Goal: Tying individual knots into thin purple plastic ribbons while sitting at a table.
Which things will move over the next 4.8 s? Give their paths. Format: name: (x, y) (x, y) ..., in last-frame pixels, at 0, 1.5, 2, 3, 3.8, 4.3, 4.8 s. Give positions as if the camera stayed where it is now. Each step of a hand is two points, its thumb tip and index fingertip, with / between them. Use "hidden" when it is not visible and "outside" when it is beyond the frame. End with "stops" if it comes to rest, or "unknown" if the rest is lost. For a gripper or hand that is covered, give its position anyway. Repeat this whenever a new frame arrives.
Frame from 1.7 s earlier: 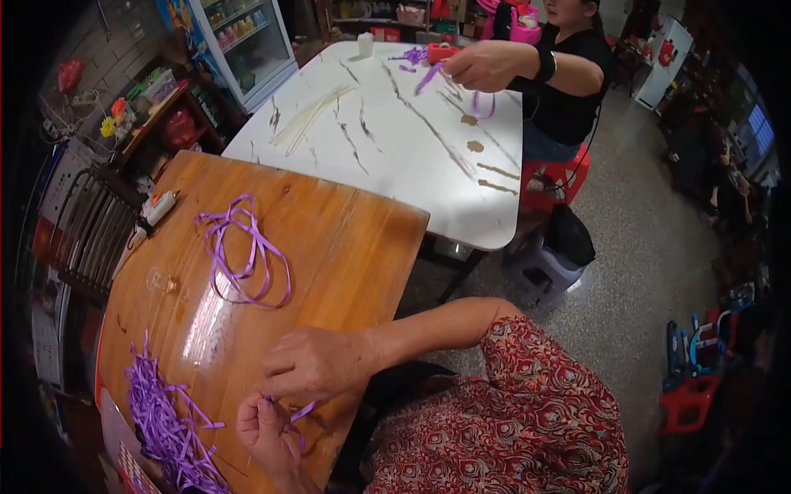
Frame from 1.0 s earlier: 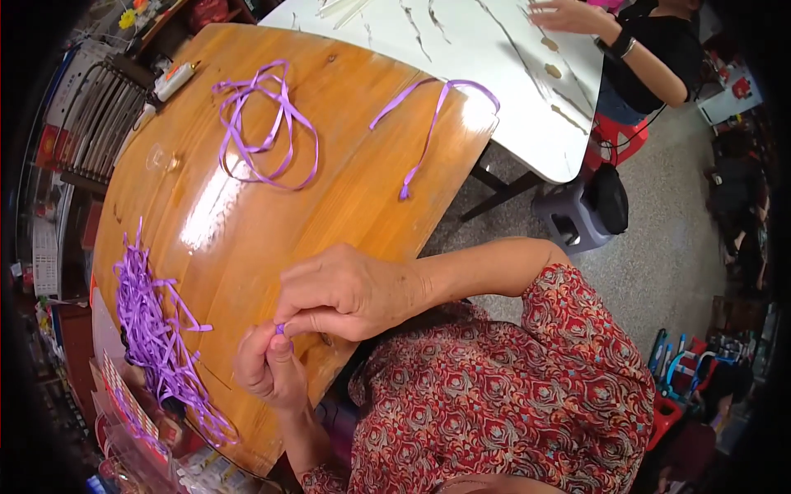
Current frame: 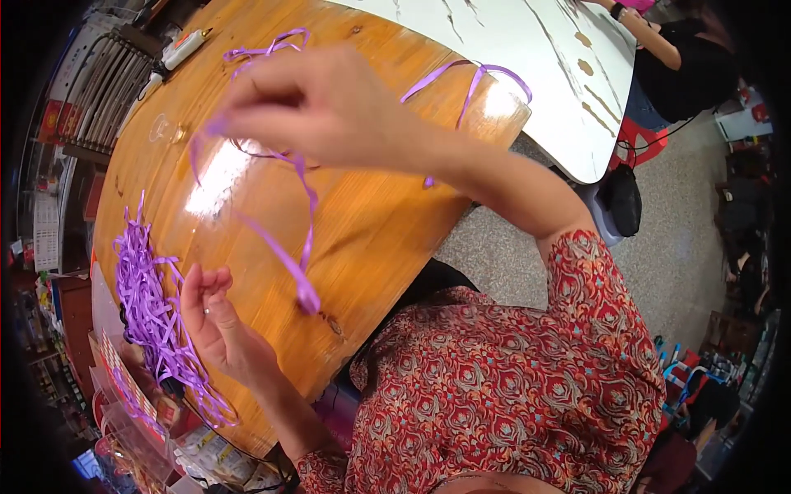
small bunch of looped purple ribbons: (266, 52) (266, 52) (266, 52) (396, 24) outside stops
purple ribbon: (480, 72) (502, 76) (467, 112) (208, 262) (275, 198) (198, 270) (192, 342)
left hand: (213, 302)/(193, 269) (433, 210)/(410, 184) (413, 177)/(407, 177) (150, 327)/(161, 299) (232, 282)/(229, 277) (175, 361)/(174, 359) (245, 287)/(228, 264)
right hand: (243, 135)/(234, 126) (428, 78)/(430, 79) (444, 51)/(433, 59) outside (271, 147)/(253, 135) (291, 163)/(292, 174) (264, 262)/(256, 266)

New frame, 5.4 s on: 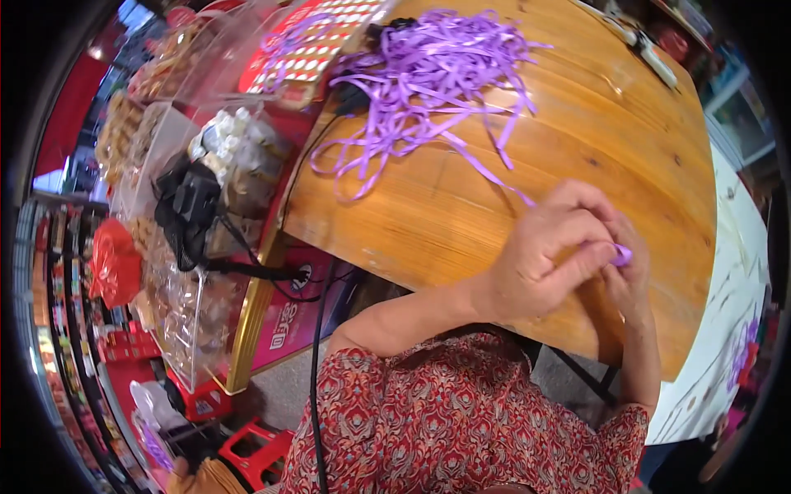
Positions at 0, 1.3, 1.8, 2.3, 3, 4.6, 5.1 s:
purple ribbon: (618, 253) (326, 24) hidden hidden (269, 30) hidden hidden
purple ribbon: hidden hidden hidden hidden hidden (485, 103) (563, 160)
left hand: (606, 246)/(607, 242) (418, 196)/(408, 176) (425, 214)/(415, 190) (430, 220)/(420, 195) (429, 217)/(420, 192) (424, 216)/(420, 202) (600, 231)/(610, 192)
right hand: (593, 239)/(591, 216) outside unknown

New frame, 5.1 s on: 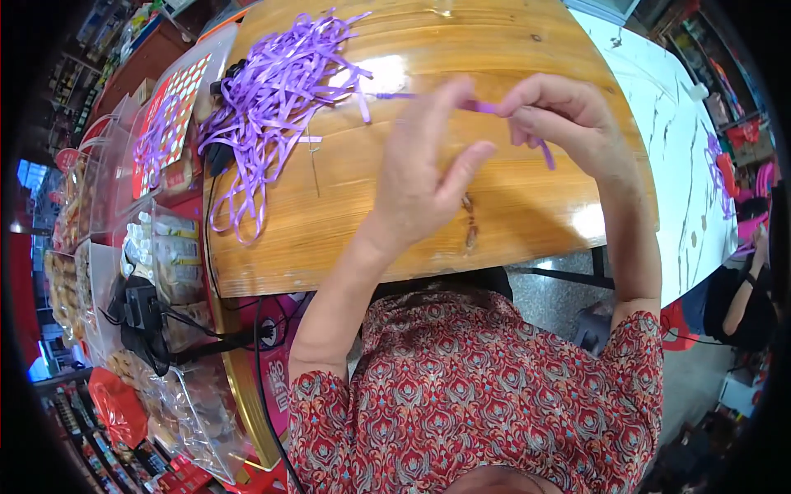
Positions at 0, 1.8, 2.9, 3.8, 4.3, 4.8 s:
purple ribbon: (402, 96) (431, 129) (459, 156) (455, 150) (461, 168) (463, 173)
left hand: (484, 144)/(470, 98) (475, 161)/(478, 158) (480, 155)/(476, 141) (468, 182)/(470, 175) (462, 174)/(461, 167) (472, 181)/(465, 174)
right hand: (527, 114)/(508, 112) (501, 163)/(497, 143) (497, 155)/(486, 133) (503, 199)/(481, 163) (489, 184)/(492, 157) (488, 176)/(492, 167)

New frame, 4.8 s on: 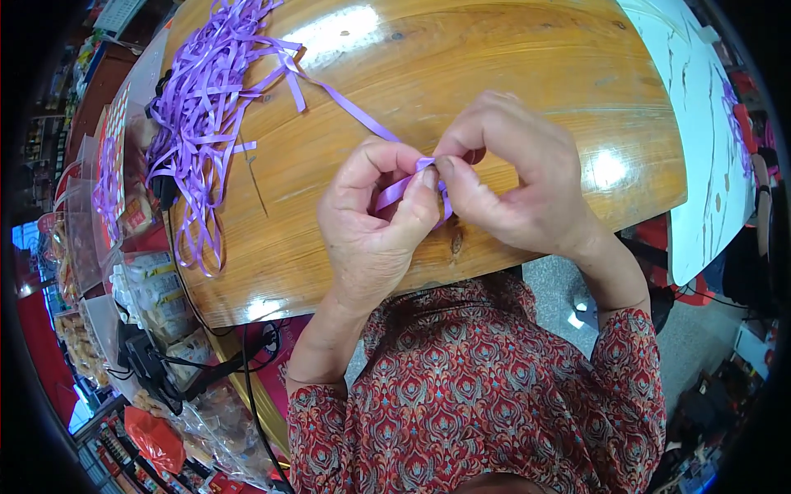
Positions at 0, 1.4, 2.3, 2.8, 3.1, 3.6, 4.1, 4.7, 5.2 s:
purple ribbon: (414, 167) (417, 156) (434, 164) (428, 167) (416, 164) (419, 185) (388, 209) (431, 118) (368, 121)
left hand: (430, 175)/(419, 166) (408, 181)/(416, 168) (432, 189)/(430, 168) (421, 188)/(421, 171) (432, 195)/(435, 186) (423, 224)/(422, 216) (114, 271)/(137, 233) (244, 156)/(190, 141) (318, 138)/(314, 131)
right hand: (452, 165)/(454, 154) (450, 188)/(440, 163) (469, 173)/(470, 157) (476, 181)/(465, 129) (470, 216)/(446, 168) (479, 223)/(470, 187) (459, 196)/(433, 173) (482, 124)/(468, 117) (537, 107)/(523, 94)

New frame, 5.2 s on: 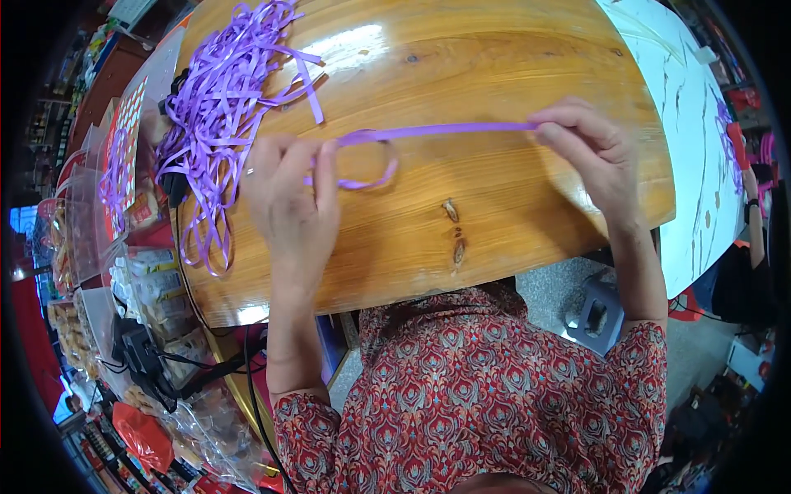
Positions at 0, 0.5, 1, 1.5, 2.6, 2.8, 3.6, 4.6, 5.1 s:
purple ribbon: (389, 135) (337, 178) (338, 168) (320, 175) (331, 173) (333, 171) (330, 182) (330, 178) (346, 181)
left hand: (339, 147)/(335, 140) (471, 153)/(478, 145) (457, 157)/(457, 145) (454, 160)/(452, 154) (454, 162)/(447, 137) (465, 166)/(456, 143) (453, 182)/(454, 173) (453, 183)/(446, 172) (450, 187)/(450, 166)
right hand: (546, 131)/(534, 118) (510, 154)/(495, 128) (511, 174)/(504, 140) (505, 178)/(498, 163) (482, 165)/(461, 137) (483, 162)/(471, 140) (508, 209)/(465, 170) (485, 176)/(485, 165) (475, 183)/(473, 174)

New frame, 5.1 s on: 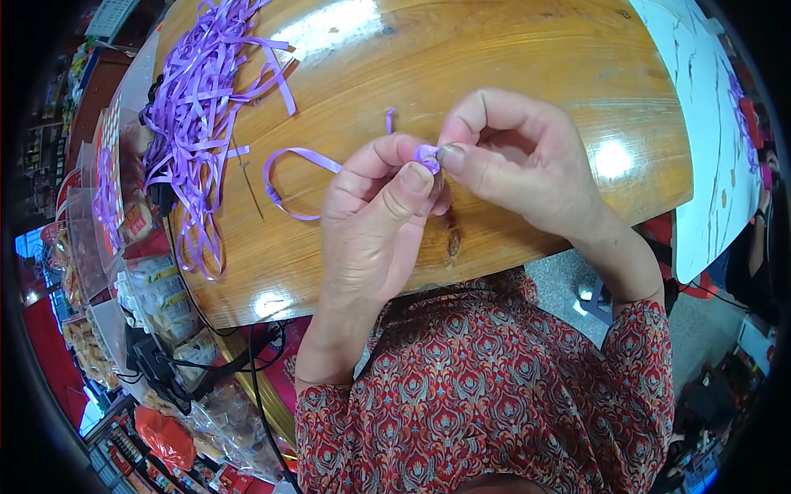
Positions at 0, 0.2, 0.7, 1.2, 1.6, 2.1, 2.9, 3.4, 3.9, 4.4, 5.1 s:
purple ribbon: (307, 182) (307, 179) (308, 180) (313, 178) (313, 178) (311, 173) (304, 183) (308, 184) (362, 172) (327, 182) (350, 204)
left hand: (423, 175)/(422, 151) (411, 168)/(416, 142) (411, 165)/(418, 143) (432, 165)/(437, 147) (451, 168)/(447, 139) (450, 163)/(446, 134) (429, 166)/(426, 155) (427, 176)/(427, 171) (332, 209)/(327, 201) (288, 220)/(282, 202) (313, 236)/(304, 223)
right hand: (452, 168)/(449, 157) (453, 157)/(445, 135) (456, 171)/(448, 150) (468, 177)/(473, 163) (475, 155)/(477, 144) (490, 135)/(484, 124) (468, 198)/(441, 145) (491, 182)/(479, 153) (630, 61)/(615, 37) (607, 33)/(609, 3) (432, 174)/(409, 161)

